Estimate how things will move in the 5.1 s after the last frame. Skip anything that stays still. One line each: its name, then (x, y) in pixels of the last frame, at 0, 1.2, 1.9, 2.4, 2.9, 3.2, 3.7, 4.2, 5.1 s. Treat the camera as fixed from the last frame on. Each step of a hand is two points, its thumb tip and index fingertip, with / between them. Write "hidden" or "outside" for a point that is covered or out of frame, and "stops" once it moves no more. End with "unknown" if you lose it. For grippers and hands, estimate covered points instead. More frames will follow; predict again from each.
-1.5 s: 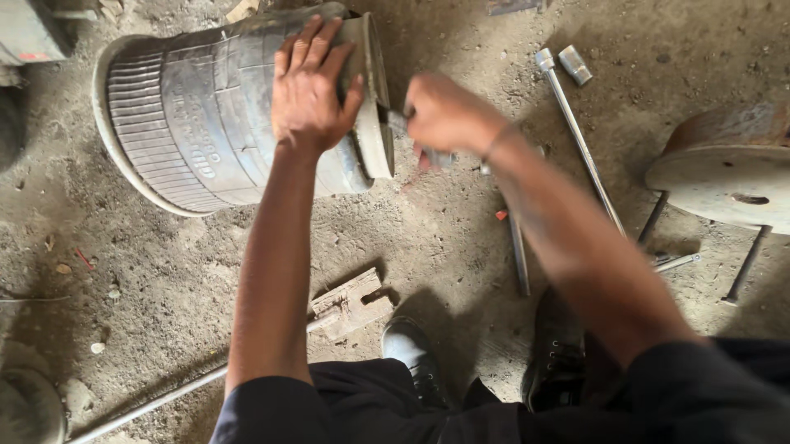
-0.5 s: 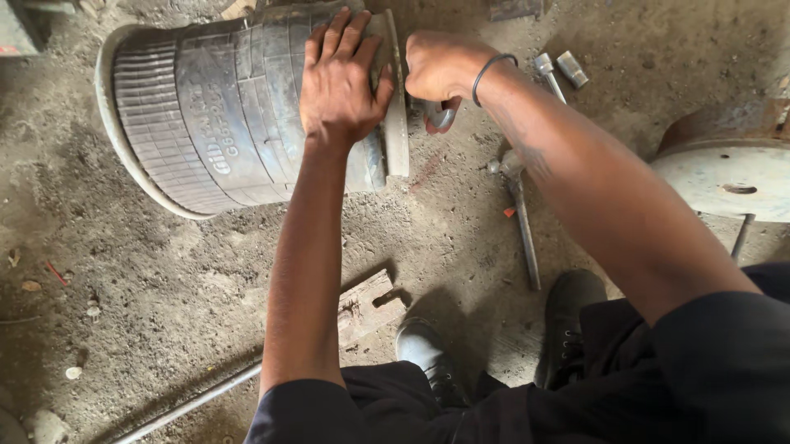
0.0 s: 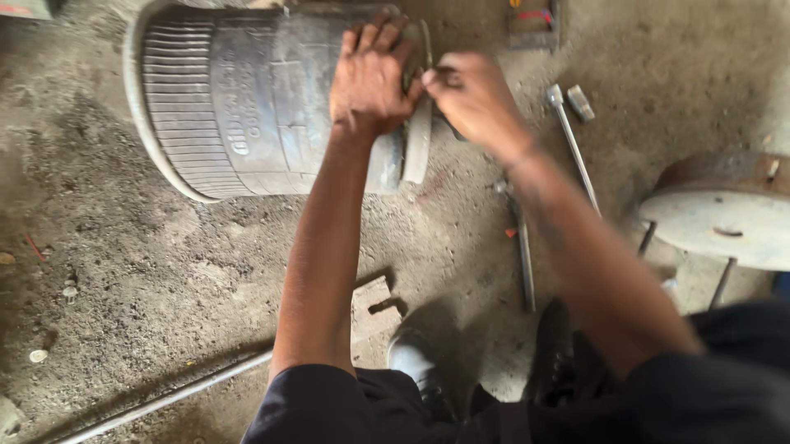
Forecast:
grey rubber air spring with metal ends: (274, 101) (257, 102) (280, 119) (294, 116) (300, 110) (285, 90) (281, 99) (286, 118) (287, 122)
double open-ended steel wrench: (442, 81) (454, 133) (437, 200) (456, 205) (447, 203) (442, 202) (435, 201) (421, 171) (445, 205)
left hand: (418, 77)/(410, 39) (453, 104)/(433, 94) (429, 92)/(406, 47) (418, 99)/(411, 58) (413, 67)/(403, 56) (397, 66)/(396, 24) (376, 82)/(378, 38) (379, 107)/(378, 53) (415, 104)/(401, 52)
right hand: (428, 78)/(438, 90) (454, 119)/(449, 148) (412, 180)/(432, 201) (409, 196)/(434, 179) (387, 207)/(399, 184) (398, 193)/(407, 170) (450, 240)/(448, 230) (422, 190)/(420, 203) (407, 224)/(454, 170)

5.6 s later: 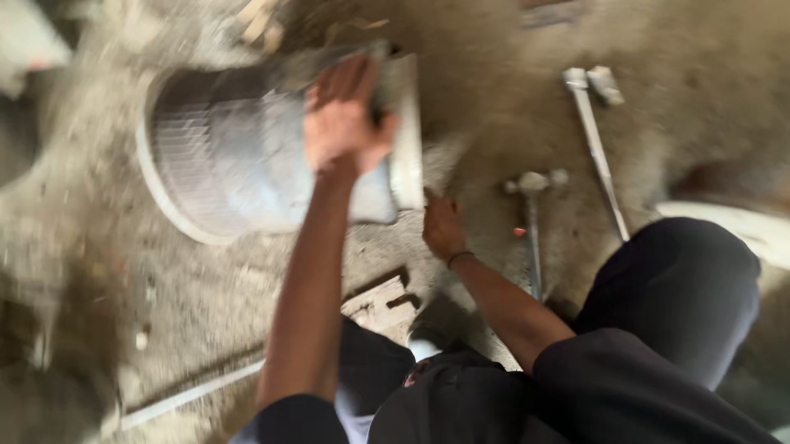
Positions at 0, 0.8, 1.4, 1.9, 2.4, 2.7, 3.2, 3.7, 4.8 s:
grey rubber air spring with metal ends: (278, 146) (279, 149) (282, 152) (289, 147) (278, 147) (280, 148) (281, 152) (277, 149) (305, 142)
double open-ended steel wrench: (441, 205) (427, 192) (458, 204) (443, 213) (433, 219) (453, 208) (432, 187) (414, 183) (448, 215)
left hand: (386, 118)/(373, 56) (372, 117)/(361, 67) (398, 118)/(380, 64) (404, 104)/(378, 53) (379, 104)/(371, 57) (373, 103)/(362, 58) (374, 117)/(362, 70) (362, 124)/(357, 81) (297, 90)/(312, 58)
right hand: (422, 207)/(423, 179) (430, 204)/(434, 215) (412, 201)/(444, 201) (400, 218)/(421, 188) (436, 235)/(439, 222) (461, 236)/(460, 238) (430, 186)/(436, 205) (405, 204)/(424, 205) (445, 215)/(445, 203)

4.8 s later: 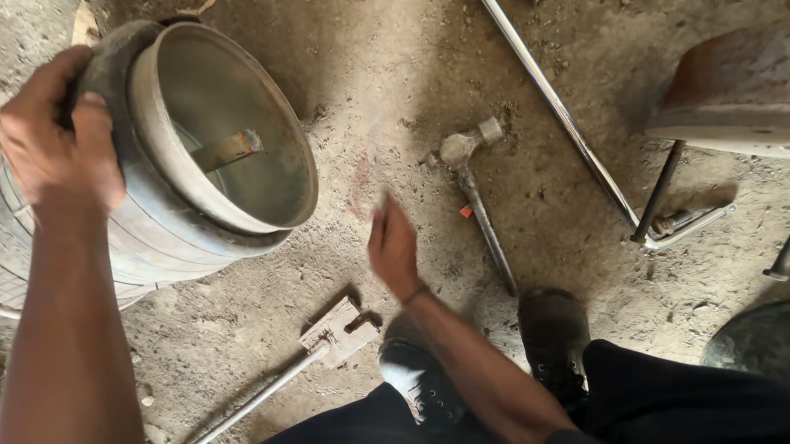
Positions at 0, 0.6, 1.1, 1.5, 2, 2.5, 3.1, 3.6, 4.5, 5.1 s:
grey rubber air spring with metal ends: (136, 185) (103, 205) (101, 206) (103, 202) (104, 200) (99, 202) (103, 203) (102, 202) (111, 196) (109, 195)
double open-ended steel wrench: (384, 203) (457, 52) (454, 37) (449, 42) (468, 39) (485, 48) (470, 39) (459, 49) (434, 37) (462, 60)
left hand: (84, 128)/(85, 78) (106, 125)/(81, 98) (128, 138)/(89, 99) (128, 130)/(95, 91) (122, 136)/(99, 88) (117, 130)/(102, 88) (119, 132)/(90, 93) (113, 129)/(87, 98) (127, 137)/(109, 98) (118, 129)/(103, 84)
right hand: (377, 205)/(376, 189) (436, 72)/(443, 52) (434, 55)/(432, 57) (440, 70)/(441, 59) (449, 62)/(441, 50) (471, 50)/(463, 46) (459, 44)/(455, 51) (465, 73)/(461, 46) (442, 55)/(438, 35) (455, 70)/(464, 32)

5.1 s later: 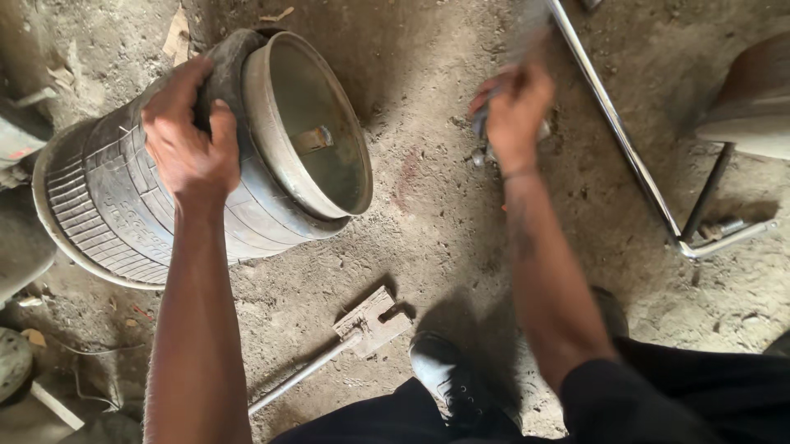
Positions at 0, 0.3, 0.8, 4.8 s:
double open-ended steel wrench: (512, 68) (530, 64) (508, 56) (457, 166)
right hand: (506, 75)/(516, 43) (525, 55)/(526, 40) (514, 58)/(513, 33) (436, 165)/(445, 144)

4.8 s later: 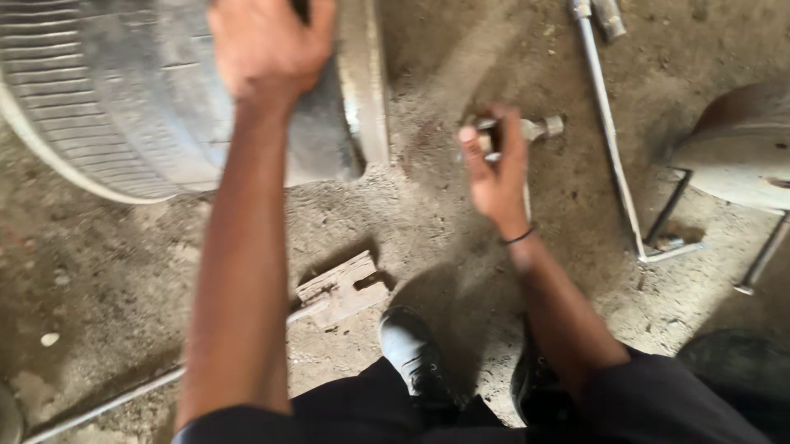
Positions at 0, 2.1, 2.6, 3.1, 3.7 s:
grey rubber air spring with metal ends: hidden hidden (203, 56) (197, 72) (199, 73)
double open-ended steel wrench: (485, 138) hidden outside (400, 161) (394, 155)

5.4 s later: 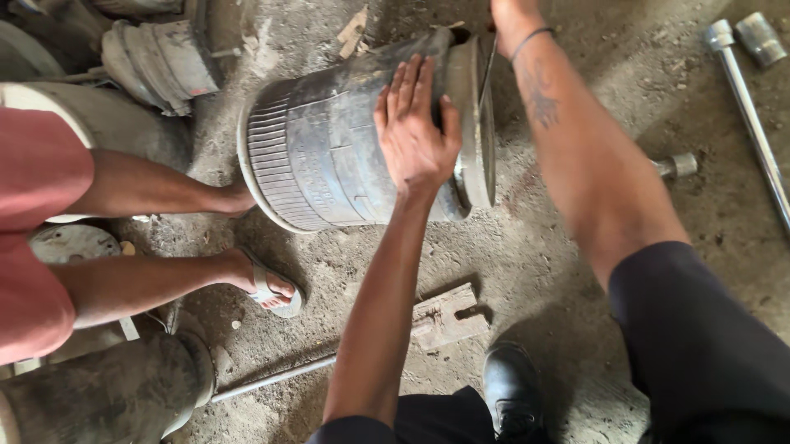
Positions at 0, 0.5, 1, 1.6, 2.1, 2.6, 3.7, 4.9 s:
grey rubber air spring with metal ends: (364, 138) (357, 136) (353, 127) (353, 130) (351, 133) (360, 133) stops
double open-ended steel wrench: hidden hidden (502, 202) (510, 209) (567, 104) (555, 92) (532, 45) (501, 47)
left hand: (441, 96)/(422, 56) (447, 58)/(426, 33) (441, 49)/(425, 15) (437, 54)/(421, 22) (437, 67)/(421, 30) (439, 77)/(421, 40) (439, 83)/(423, 45) (438, 82)/(423, 47)

